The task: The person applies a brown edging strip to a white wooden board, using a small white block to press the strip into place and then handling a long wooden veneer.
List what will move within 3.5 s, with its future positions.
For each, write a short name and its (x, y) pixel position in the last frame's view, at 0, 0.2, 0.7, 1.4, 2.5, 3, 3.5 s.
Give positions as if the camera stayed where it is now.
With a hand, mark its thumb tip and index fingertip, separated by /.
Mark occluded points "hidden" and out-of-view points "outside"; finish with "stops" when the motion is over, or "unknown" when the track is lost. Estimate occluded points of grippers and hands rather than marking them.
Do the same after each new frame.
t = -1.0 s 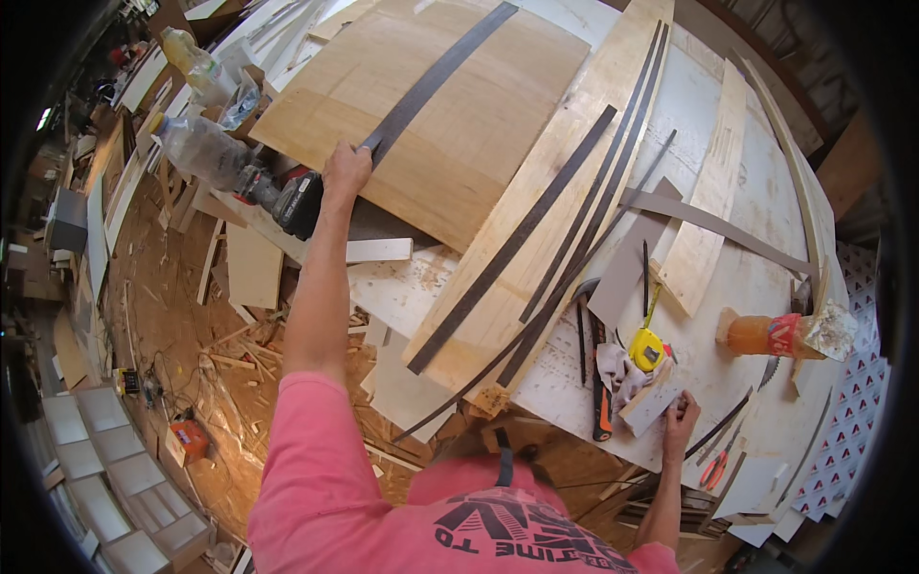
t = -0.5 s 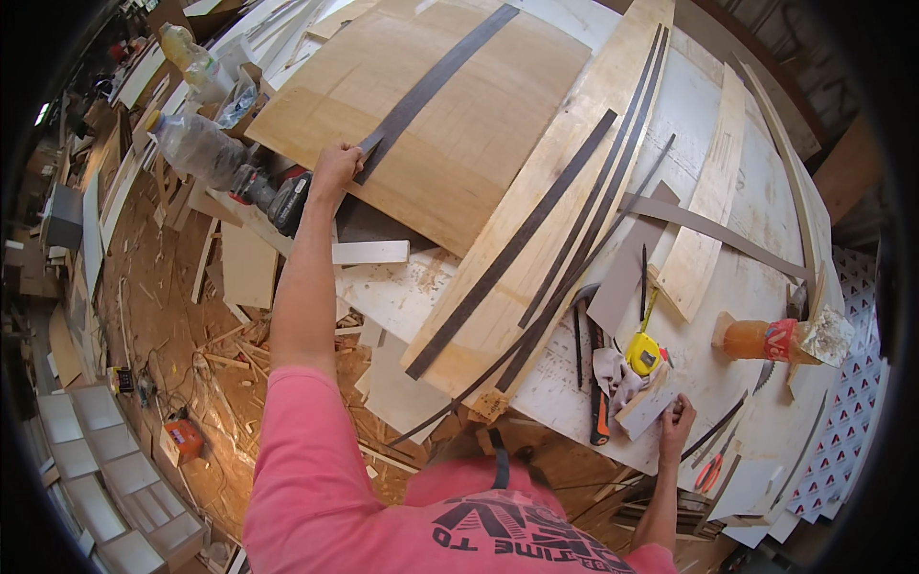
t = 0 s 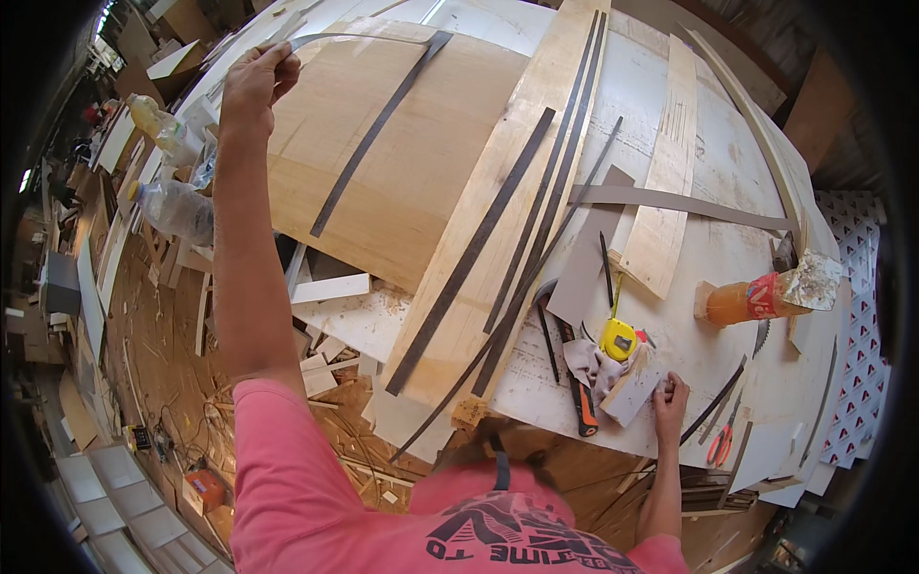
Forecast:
dark brown edging strip: (362, 36) (378, 24) (123, 47) (88, 359) (96, 377) (435, 251) (622, 360)
dark brown edging strip: (370, 136) (370, 136) (395, 131) (346, 172) hidden hidden hidden
left hand: (284, 43)/(287, 48) (298, 20)/(299, 26) (46, 160)/(58, 141) unknown
right hand: (658, 391)/(671, 374) (659, 393)/(671, 376) (656, 387)/(667, 368) (538, 239)/(546, 186) unknown

